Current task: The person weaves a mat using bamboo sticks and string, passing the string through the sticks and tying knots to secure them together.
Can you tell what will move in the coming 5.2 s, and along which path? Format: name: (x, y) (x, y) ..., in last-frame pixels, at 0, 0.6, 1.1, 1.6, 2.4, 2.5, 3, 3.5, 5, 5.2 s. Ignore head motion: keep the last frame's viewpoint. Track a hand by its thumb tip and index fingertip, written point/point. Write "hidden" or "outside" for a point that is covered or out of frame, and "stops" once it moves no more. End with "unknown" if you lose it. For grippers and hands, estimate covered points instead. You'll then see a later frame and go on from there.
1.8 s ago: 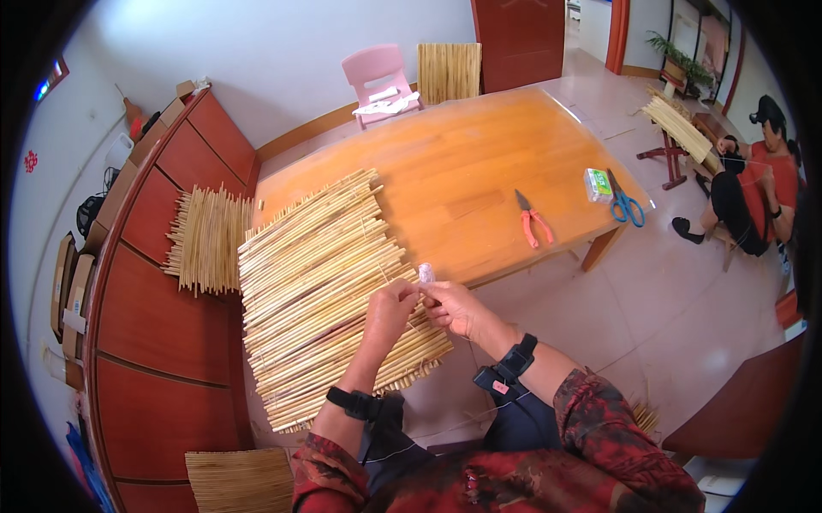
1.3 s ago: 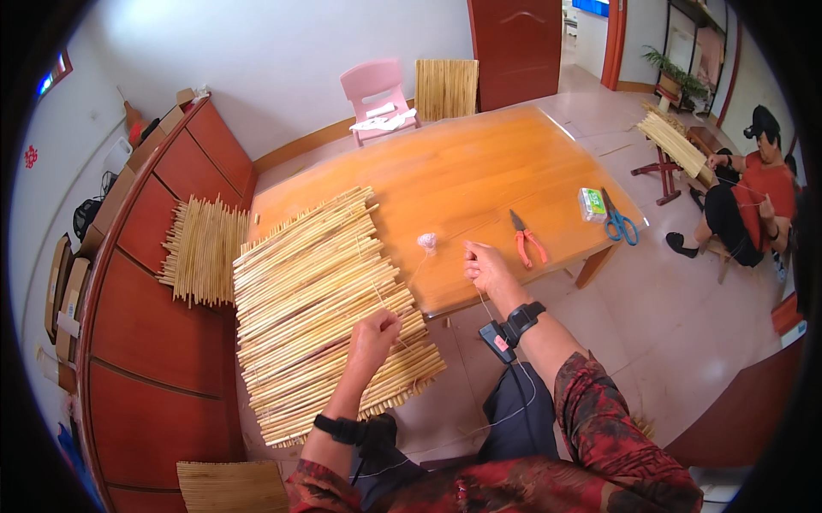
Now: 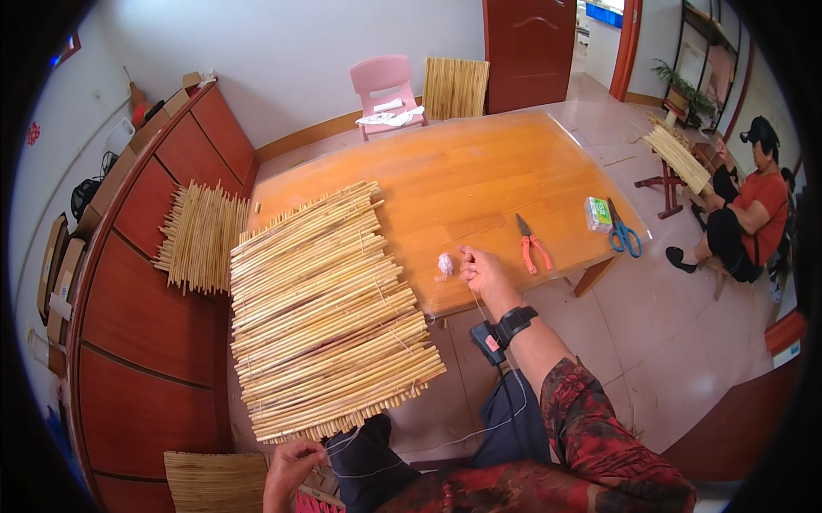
length of white string: (469, 436) (454, 442) (448, 447) (445, 467) (427, 476) (427, 478) (434, 474) (438, 465) (331, 465) (331, 465)
left hand: (322, 457)/(322, 457) (329, 467)/(327, 462) (336, 468)/(333, 464) (346, 443)/(342, 433) (426, 449)/(429, 446) (424, 449)/(429, 445) (431, 453)/(436, 446) (422, 431)/(428, 429) (426, 438)/(432, 432) (423, 439)/(428, 432)
right hand: (465, 245)/(461, 247) (431, 299)/(435, 294) (461, 283)/(464, 280) (497, 395)/(499, 390) (447, 436)/(449, 428) (445, 445)/(445, 433) (444, 446)/(445, 438) (451, 423)/(446, 405) (450, 431)/(446, 412) (450, 436)/(444, 417)

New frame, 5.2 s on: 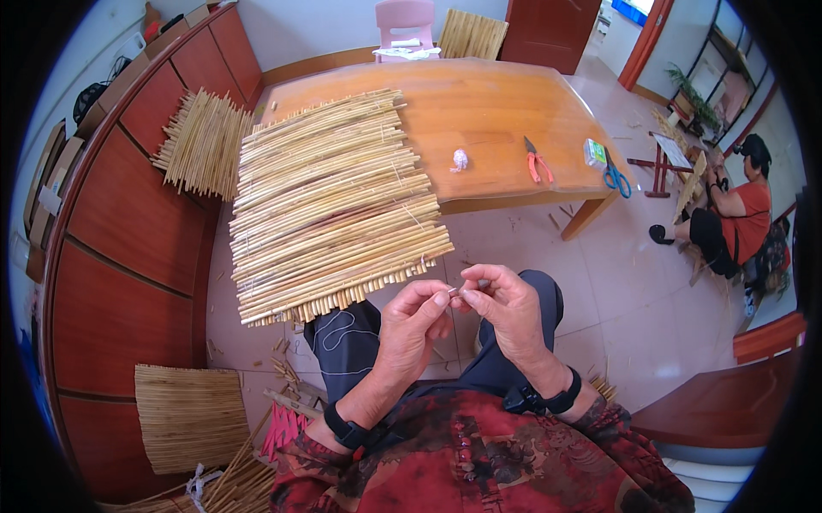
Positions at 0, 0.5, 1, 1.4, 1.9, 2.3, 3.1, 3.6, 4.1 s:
length of white string: (337, 330) (338, 331) (338, 331) (337, 329) (336, 328) (335, 328) (482, 304) (444, 337) (490, 340)
left hand: (443, 295)/(447, 290) (445, 303)/(449, 297) (459, 304)/(460, 303) (456, 305)/(460, 302) (453, 298)/(457, 299) (456, 298)/(457, 296) (381, 374)/(384, 371) (276, 400)/(276, 396) (309, 394)/(309, 390)
right hand: (470, 294)/(464, 274) (466, 302)/(459, 294) (474, 298)/(474, 289) (480, 297)/(472, 278) (469, 302)/(460, 291) (466, 296)/(462, 289) (616, 212)/(602, 205) (683, 217)/(678, 213) (715, 226)/(712, 223)

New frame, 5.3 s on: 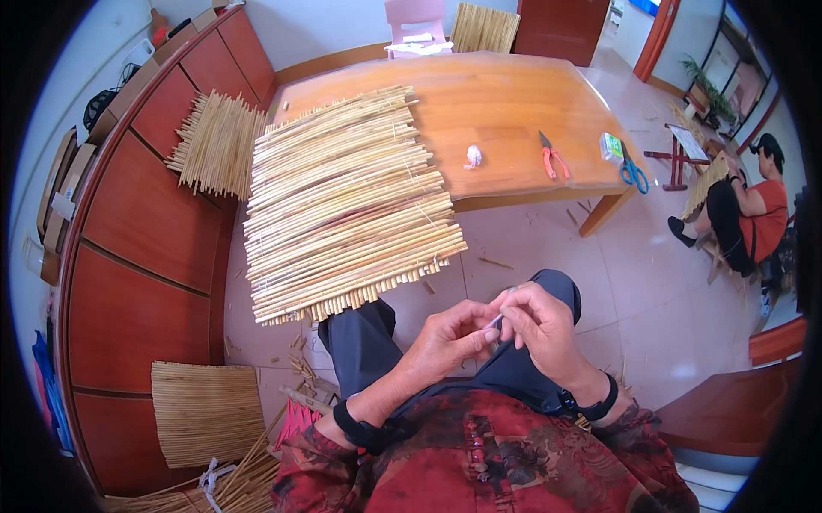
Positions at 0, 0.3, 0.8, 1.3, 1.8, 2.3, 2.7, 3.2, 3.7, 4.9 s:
length of white string: (495, 321) (486, 313) (481, 311) (479, 309) (477, 295) (464, 304) (463, 306) (477, 309) (476, 318) (467, 308)
left hand: (490, 333)/(495, 318) (478, 319)/(481, 314) (470, 317)/(473, 312) (471, 314)/(474, 309) (460, 310)/(464, 308) (461, 310)/(464, 308) (461, 311)/(466, 313) (465, 313)/(469, 312) (471, 324)/(473, 324) (464, 315)/(467, 314)
right hand: (509, 305)/(503, 306) (493, 305)/(489, 307) (504, 299)/(494, 290) (488, 310)/(486, 304) (514, 286)/(506, 293) (475, 321)/(474, 312) (480, 325)/(473, 314) (487, 316)/(486, 307) (480, 313)/(476, 312) (475, 314)/(476, 303)

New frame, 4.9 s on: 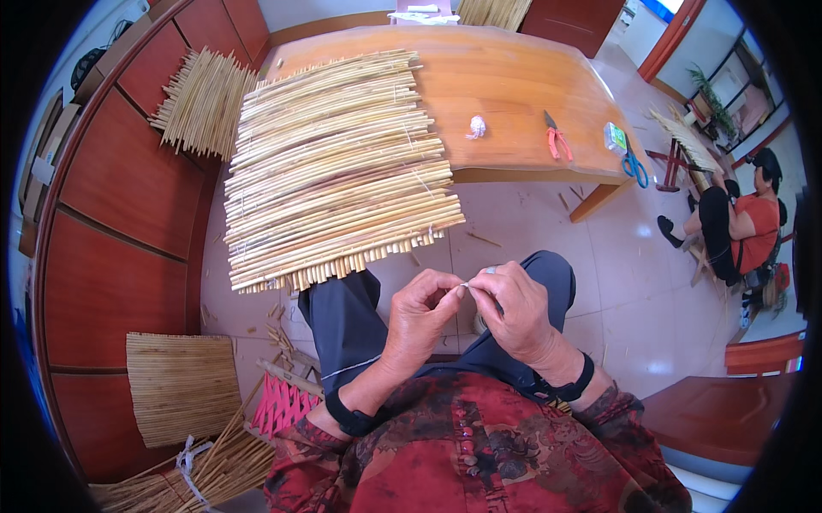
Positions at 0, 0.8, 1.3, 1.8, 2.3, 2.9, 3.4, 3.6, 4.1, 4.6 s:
length of white string: (465, 285) (456, 271) (462, 280) (465, 290) (465, 306) (463, 290) stops
left hand: (461, 292)/(463, 291) (453, 275)/(453, 272) (453, 283)/(453, 278) (459, 293)/(458, 292) (460, 305)/(456, 303) (462, 295)/(462, 296) (459, 292)/(460, 293) stops

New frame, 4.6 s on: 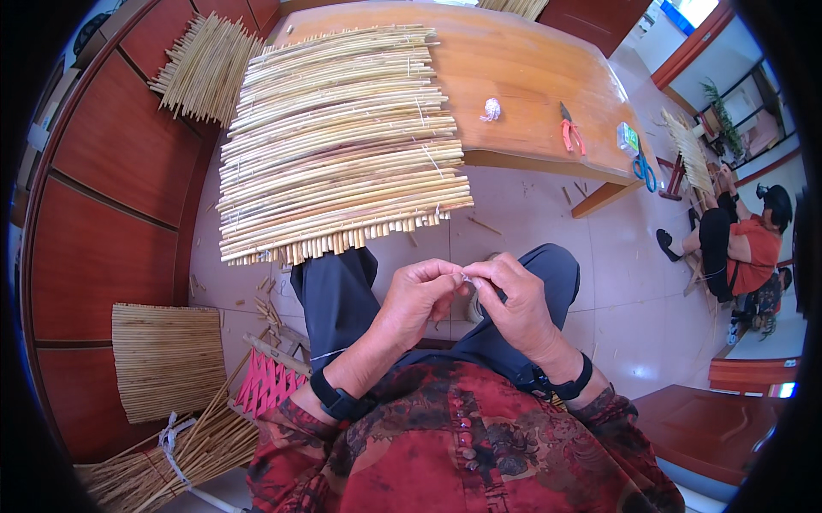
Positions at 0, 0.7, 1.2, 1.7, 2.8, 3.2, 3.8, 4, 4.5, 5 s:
length of white string: (465, 276) (465, 280) (469, 284) (471, 289) (472, 293) (471, 292) (473, 293) (470, 288) (471, 288) (476, 286)
left hand: (458, 276)/(464, 277) (458, 279)/(462, 280) (470, 285)/(471, 285) stops
right hand: (481, 284)/(472, 269) (475, 286)/(470, 271) (475, 282)/(476, 282) (476, 285)/(477, 285) (478, 286)/(479, 286) (476, 288)/(476, 288) (484, 287)/(483, 282) (479, 298)/(483, 286) (484, 289)/(482, 290) (493, 278)/(487, 280)

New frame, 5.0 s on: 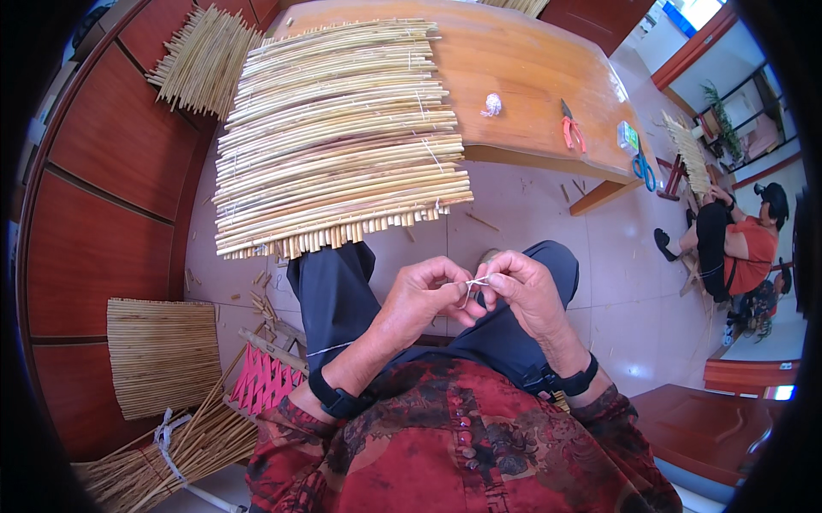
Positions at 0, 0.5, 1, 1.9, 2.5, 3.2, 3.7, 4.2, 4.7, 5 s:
length of white string: (477, 282) (477, 273) (466, 267) (442, 232) (430, 216) (434, 208) (439, 208) (439, 210) (440, 206) (445, 207)
left hand: (466, 283)/(469, 286) (461, 272)/(470, 270) (454, 269)/(457, 268) (431, 229)/(432, 227) (421, 218)/(423, 216) (424, 209)/(427, 209) (430, 209)/(432, 211) (432, 210)/(432, 211) stops
right hand: (494, 274)/(487, 276) (490, 267)/(483, 273) (477, 261)/(470, 266) (452, 228)/(448, 230) (441, 216)/(440, 206) (441, 207)/(441, 202) (444, 208)/(443, 201) (448, 213)/(445, 199) (451, 210)/(452, 199) (459, 201)/(467, 197)

